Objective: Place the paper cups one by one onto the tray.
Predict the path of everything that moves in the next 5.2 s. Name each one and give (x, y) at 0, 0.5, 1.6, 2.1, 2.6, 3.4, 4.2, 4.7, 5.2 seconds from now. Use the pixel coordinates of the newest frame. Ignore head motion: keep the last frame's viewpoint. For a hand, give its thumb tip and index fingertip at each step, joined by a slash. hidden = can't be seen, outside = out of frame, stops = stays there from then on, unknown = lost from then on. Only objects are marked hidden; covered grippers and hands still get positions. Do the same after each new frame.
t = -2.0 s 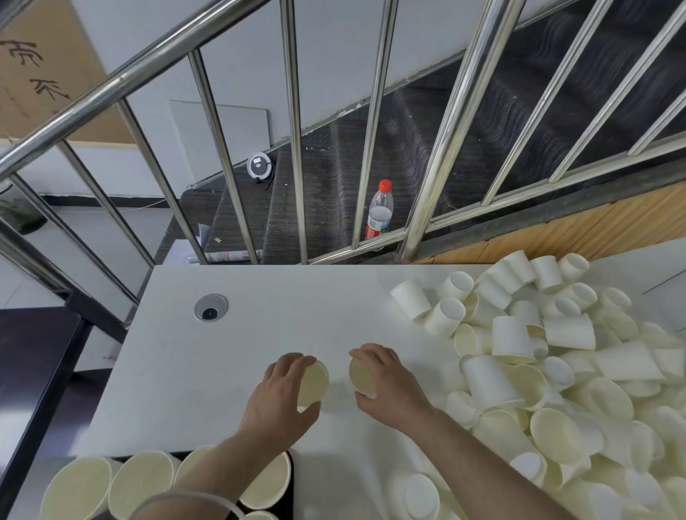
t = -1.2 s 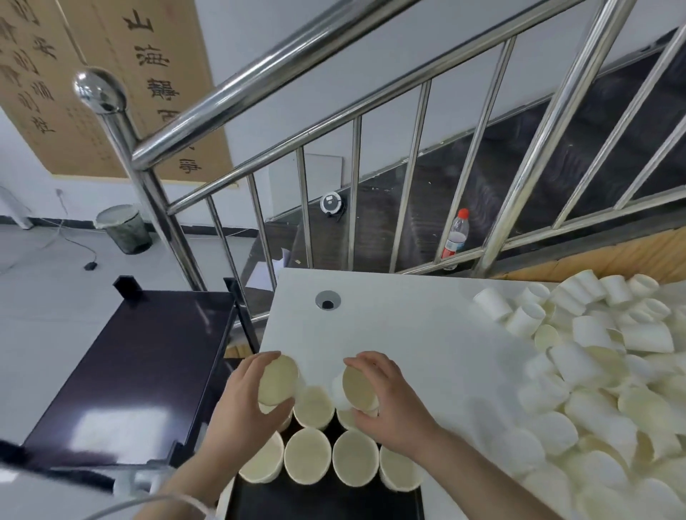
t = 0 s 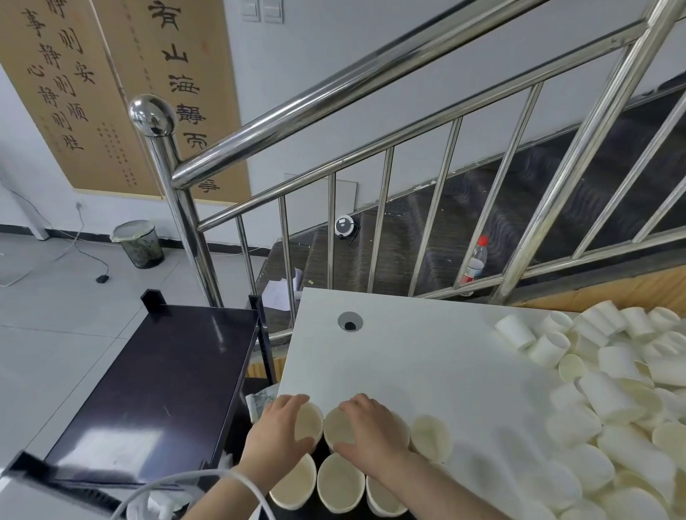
white paper cup: (528, 519) (528, 519) (528, 519) outside (533, 462) (489, 472) (497, 475) (502, 477) (494, 475)
white paper cup: (556, 483) (556, 483) (556, 483) (556, 483) (552, 481) (546, 477) (532, 455) (540, 470) (542, 467)
left hand: (315, 429)/(310, 385) (318, 429)/(314, 391) outside/(529, 488) outside/(512, 475) (544, 493)/(515, 428) outside/(494, 476) (558, 481)/(530, 415) (516, 498)/(504, 433) (497, 485)/(500, 438)
right hand: (336, 437)/(339, 400) (337, 435)/(342, 396) outside/(553, 484) outside/(509, 490) (558, 456)/(542, 436) (550, 481)/(534, 440) (548, 434)/(545, 425) (567, 469)/(545, 450) (537, 482)/(534, 426)

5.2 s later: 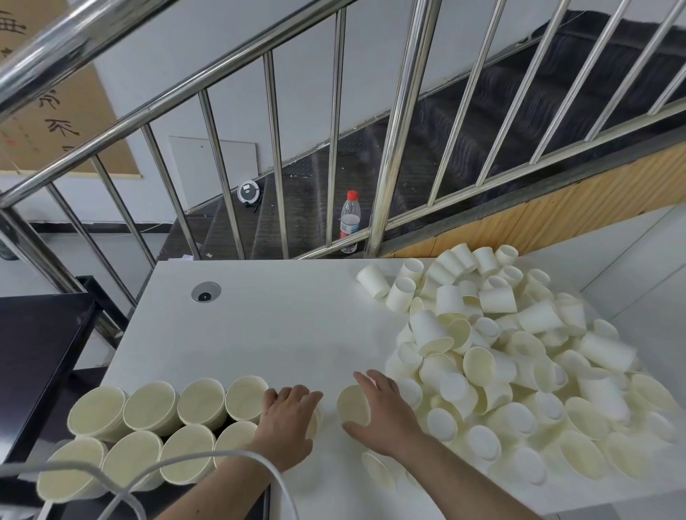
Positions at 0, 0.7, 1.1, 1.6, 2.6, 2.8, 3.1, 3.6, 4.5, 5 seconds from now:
white paper cup: (310, 421) (290, 424) (189, 436) (172, 450) (188, 458) stops
white paper cup: (355, 405) (340, 397) (265, 425) (233, 443) (236, 452) (234, 454) (239, 450) stops
white paper cup: (382, 467) (382, 467) (382, 467) (382, 467) (382, 467) (382, 467) (382, 467) (385, 478) (355, 426) (332, 406)
left hand: (308, 430)/(320, 386) (307, 441)/(291, 389) (210, 446)/(191, 395) (188, 470)/(183, 410) (191, 471)/(192, 421) (196, 469)/(195, 418) (238, 459)/(241, 410) (325, 454)/(326, 410) (360, 445)/(350, 385) (327, 421)/(332, 375)
right hand: (344, 421)/(355, 368) (335, 416)/(330, 369) (255, 450)/(253, 389) (222, 463)/(226, 404) (227, 468)/(230, 421) (230, 471)/(231, 423) (280, 463)/(282, 416) (381, 460)/(378, 425) (360, 409)/(354, 402) (399, 400)/(394, 372)

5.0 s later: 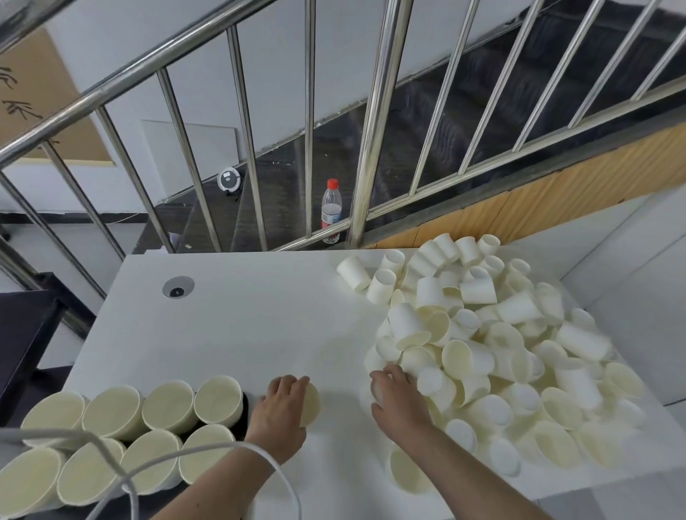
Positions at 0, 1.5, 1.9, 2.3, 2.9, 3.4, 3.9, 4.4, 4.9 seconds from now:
white paper cup: (305, 404) (317, 408) (305, 404) (307, 403) (217, 431) (11, 464) (20, 479) (43, 477) (49, 472)
white paper cup: (382, 388) (358, 392) (353, 397) (348, 398) (296, 397) (131, 439) (89, 463) (100, 465) (94, 469)
left hand: (301, 419)/(307, 372) (329, 419)/(329, 363) (304, 416)/(313, 371) (311, 414)/(316, 367) (239, 445)/(219, 395) (30, 481)/outside (18, 498)/(8, 441) (28, 499)/(28, 444) (40, 486)/(41, 435)
right hand: (375, 395)/(371, 367) (375, 389)/(368, 381) (354, 392)/(362, 358) (346, 413)/(340, 368) (285, 426)/(282, 373) (93, 483)/(98, 415) (56, 499)/(57, 432) (78, 490)/(78, 440) (82, 489)/(79, 440)

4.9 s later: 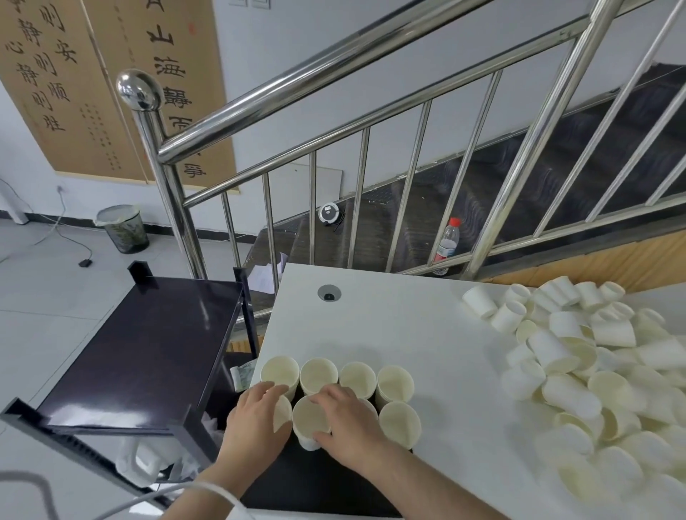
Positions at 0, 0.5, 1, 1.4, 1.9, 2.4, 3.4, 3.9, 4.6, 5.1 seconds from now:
white paper cup: (553, 352) (553, 352) (553, 352) (553, 352) (545, 348) (521, 327) (441, 339) (428, 331) (422, 326) (429, 319)
white paper cup: (479, 301) (479, 301) (479, 301) (479, 301) (479, 301) (479, 301) (479, 301) (481, 300) (464, 309) (458, 333)
left hand: (290, 419)/(285, 382) (387, 416)/(383, 383) (507, 429)/(495, 397) (514, 396)/(506, 368) (503, 358)/(497, 335) (505, 359)/(486, 317) (444, 338)/(426, 349) (429, 332)/(410, 329) (427, 332)/(410, 325) (437, 332)/(407, 301)
right hand: (319, 428)/(310, 392) (420, 417)/(405, 382) (541, 422)/(533, 388) (558, 387)/(572, 355) (538, 356)/(562, 329) (518, 335)/(524, 311) (497, 340)/(496, 329) (481, 311)/(484, 289) (467, 308)/(468, 301) (462, 338)/(453, 308)

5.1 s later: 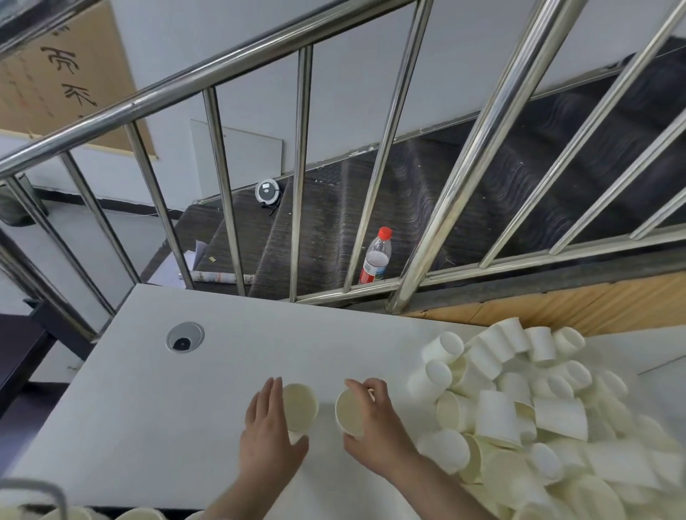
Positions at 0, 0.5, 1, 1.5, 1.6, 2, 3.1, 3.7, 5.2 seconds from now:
white paper cup: (297, 409) (313, 422) outside outside outside outside hidden outside outside
white paper cup: (353, 411) (356, 428) (357, 498) outside outside outside outside stops
white paper cup: (430, 381) (430, 381) (430, 381) (430, 381) (430, 381) (430, 381) (430, 381) (430, 381) (416, 380)
left hand: (307, 428)/(273, 372) (318, 435)/(311, 381) outside/(286, 493) outside outside outside/(116, 492) outside/(156, 488) outside (352, 433)/(344, 395)
right hand: (348, 433)/(345, 380) (354, 450)/(354, 395) outside/(351, 465) outside outside outside/(192, 499) outside/(231, 498) outside (419, 381)/(413, 355)

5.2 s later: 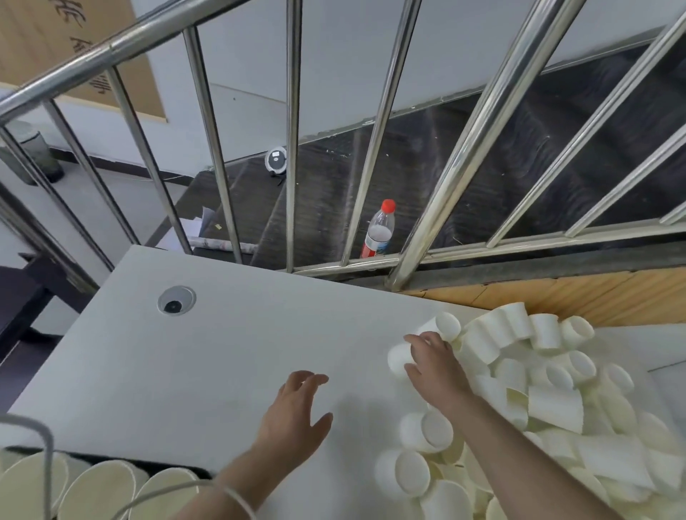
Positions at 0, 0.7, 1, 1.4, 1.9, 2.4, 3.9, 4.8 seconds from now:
white paper cup: (405, 358) (340, 407) (325, 419) (336, 423) (336, 423) (336, 423) outside outside
white paper cup: (426, 431) (426, 431) (423, 429) (410, 408) (364, 409) (381, 419) outside outside
left hand: (331, 406)/(327, 368) (346, 418)/(346, 358) (326, 432)/(331, 374) (363, 436)/(347, 365) (375, 439)/(371, 373) (353, 445)/(347, 378) outside outside
right hand: (408, 360)/(405, 334) (408, 405)/(411, 381) (422, 433)/(424, 399) (417, 398)/(424, 372) (390, 396)/(395, 384) (405, 420)/(389, 405) outside outside

